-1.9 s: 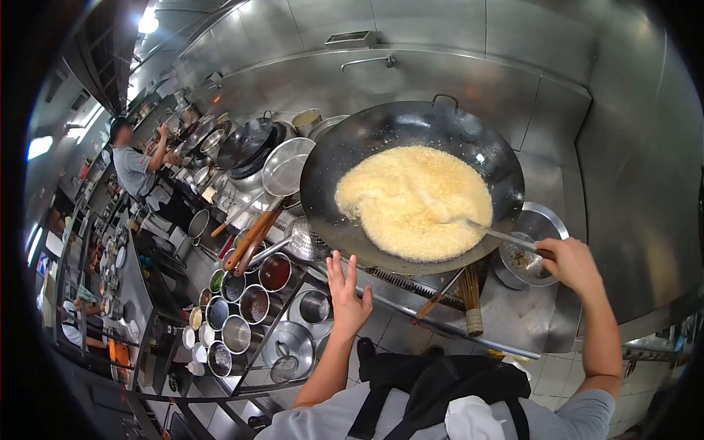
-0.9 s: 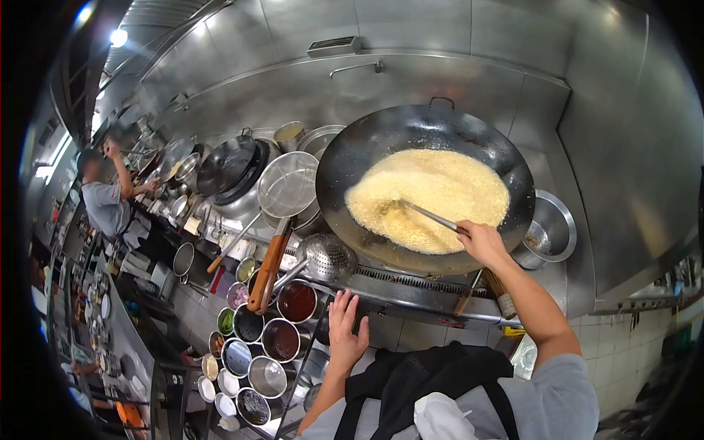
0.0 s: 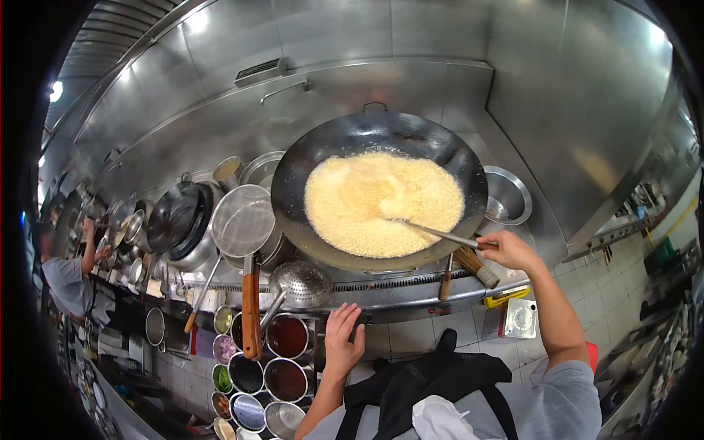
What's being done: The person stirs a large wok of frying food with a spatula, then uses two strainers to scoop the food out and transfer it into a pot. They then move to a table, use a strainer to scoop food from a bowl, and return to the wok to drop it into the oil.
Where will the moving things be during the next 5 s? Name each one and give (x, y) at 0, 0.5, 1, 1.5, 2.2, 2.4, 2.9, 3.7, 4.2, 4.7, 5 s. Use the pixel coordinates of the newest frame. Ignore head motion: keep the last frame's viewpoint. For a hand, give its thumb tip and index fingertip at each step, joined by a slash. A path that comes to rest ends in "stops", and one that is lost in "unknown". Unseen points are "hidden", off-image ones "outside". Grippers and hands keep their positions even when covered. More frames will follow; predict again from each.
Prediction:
long metal spatula: (436, 232) (456, 247) (450, 240) (456, 245) (464, 219) (440, 210) (395, 180) (476, 220) (418, 234) (388, 184) (407, 193)
left hand: (361, 324)/(360, 308) (404, 308)/(407, 293) (417, 294)/(428, 290) (432, 278)/(438, 261) (410, 281)/(405, 258) (407, 284)/(400, 257) (410, 289)/(401, 258) unknown
right hand: (485, 251)/(481, 237) (511, 300)/(506, 290) (506, 290)/(500, 286) (518, 284)/(510, 279) (506, 228)/(498, 215) (473, 218)/(466, 207) (424, 195)/(419, 184) (519, 227)/(508, 215) (467, 242)/(459, 230) (417, 197)/(413, 188) (437, 204)/(432, 194)

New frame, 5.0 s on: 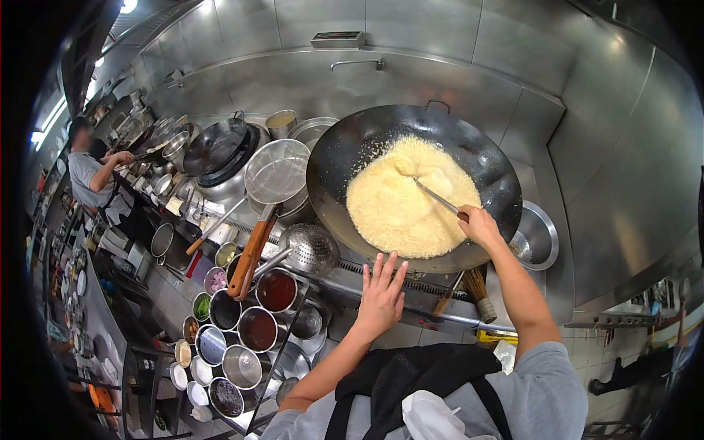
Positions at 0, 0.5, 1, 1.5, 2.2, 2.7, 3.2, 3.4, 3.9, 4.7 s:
long metal spatula: (438, 198) (455, 248) (522, 236) (481, 184) (500, 205) (538, 245) (429, 226) (407, 195) (446, 206) (471, 257)
left hand: (402, 293)/(405, 261) (406, 293)/(409, 260) (409, 293)/(411, 260) (419, 292)/(415, 259) (424, 294)/(422, 262) (392, 312)/(388, 298) (338, 384)/(331, 378) (330, 390)/(323, 385) (320, 383)/(315, 378) (335, 357)/(334, 352)
right hand: (463, 219)/(462, 208) (495, 275)/(491, 259) (556, 257)/(551, 245) (508, 197)/(500, 188) (526, 215)/(518, 212) (567, 260)/(561, 250) (463, 245)/(458, 233) (434, 215)/(432, 206) (469, 227)/(469, 217) (521, 282)/(519, 268)

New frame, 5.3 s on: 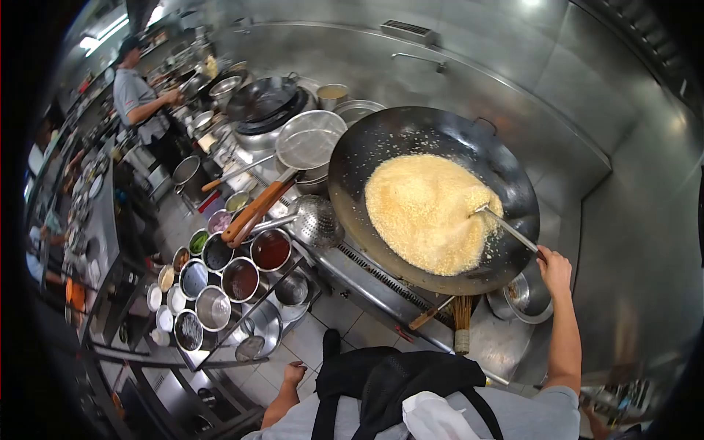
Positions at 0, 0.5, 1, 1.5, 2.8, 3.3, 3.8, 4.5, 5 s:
long metal spatula: (509, 229) (464, 201) (510, 257) (496, 291) (437, 256) (489, 290) (503, 224) (497, 231) (517, 283)
left hand: (307, 364)/(304, 359) (328, 406)/(329, 399) (323, 369)/(323, 361) (317, 355)/(318, 349) (286, 319)/(291, 315) (294, 327)/(298, 322) unknown
right hand: (541, 259)/(542, 244) (493, 230)/(493, 219) (536, 284)/(536, 270) (531, 325)/(531, 308) (451, 298)/(459, 283) (515, 332)/(520, 314) (523, 255)/(522, 241) (519, 256)/(518, 244) (547, 316)/(547, 302)

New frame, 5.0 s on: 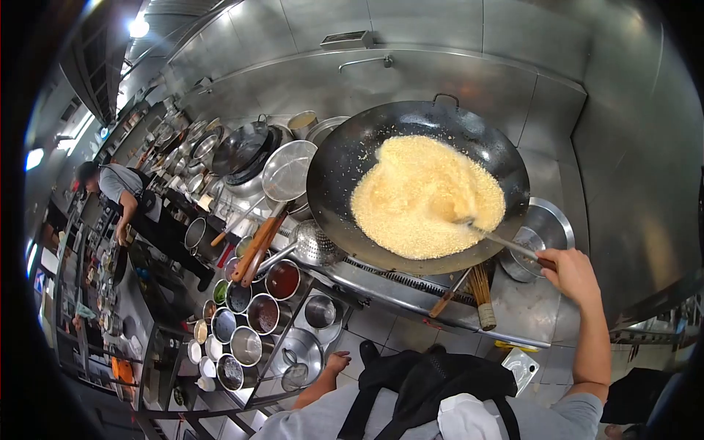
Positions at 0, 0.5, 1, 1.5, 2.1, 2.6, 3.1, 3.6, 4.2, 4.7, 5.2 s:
long metal spatula: (503, 241) (402, 224) (424, 184) (433, 243) (471, 240) (468, 242) (467, 239) (465, 242) (461, 252) (456, 260) (424, 197)
left hand: (351, 355)/(350, 350) (323, 359)/(324, 354) (317, 362)/(318, 356) (319, 356)/(325, 350) (341, 342)/(340, 338) (339, 342)/(339, 338) (337, 342)/(337, 339) (338, 342)/(339, 339) (339, 346)/(339, 342) (336, 344)/(336, 338) (311, 379)/(320, 369)
right hand: (547, 266)/(543, 251) (434, 245)/(434, 234) (445, 211)/(448, 200) (472, 279)/(475, 263) (474, 326)/(480, 311) (476, 326)/(481, 311) (472, 325)/(477, 312) (477, 327)/(482, 314) (491, 336)/(496, 321) (512, 294)/(511, 276) (448, 215)/(447, 205)

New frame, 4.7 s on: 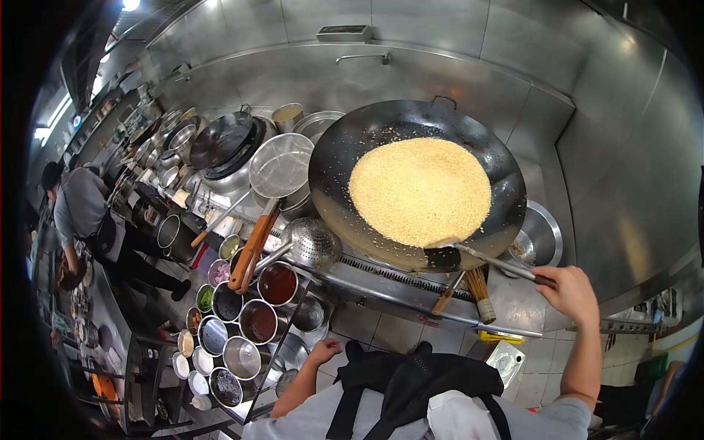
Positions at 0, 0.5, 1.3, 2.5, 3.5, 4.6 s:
long metal spatula: (488, 258) (439, 198) (451, 219) (476, 184) (523, 238) (430, 176)
left hand: (339, 348)/(338, 342) (347, 392)/(358, 380) (347, 392)/(355, 372) (337, 401)/(342, 395) (369, 393)/(367, 388) (323, 385)/(322, 381)
right hand: (541, 287)/(538, 271) (463, 216)/(461, 206) (478, 240)/(478, 229) (501, 207)/(498, 196) (564, 259)/(560, 245) (452, 203)/(452, 193)

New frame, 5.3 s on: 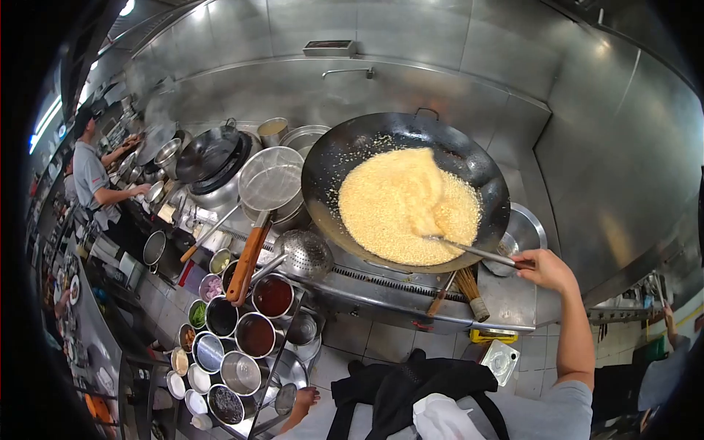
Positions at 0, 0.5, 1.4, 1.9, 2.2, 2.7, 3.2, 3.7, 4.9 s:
long metal spatula: (473, 251) (399, 213) (431, 208) (462, 232) (409, 212) (335, 264) (359, 272) stops
left hand: (320, 389)/(322, 383) (318, 397)/(320, 393) (325, 394)/(324, 389) (319, 388)/(325, 385) (314, 392)/(315, 387) (312, 422)/(309, 418) (319, 419)/(317, 417) (313, 419)/(313, 418) (241, 251)/(247, 252)
right hand: (519, 272)/(515, 257) (439, 233)/(438, 222) (464, 227)/(464, 219) (506, 271)/(505, 257) (438, 289)/(442, 271) (369, 319)/(371, 303) (373, 310)/(371, 300) (418, 336)/(418, 321) (247, 263)/(242, 270)

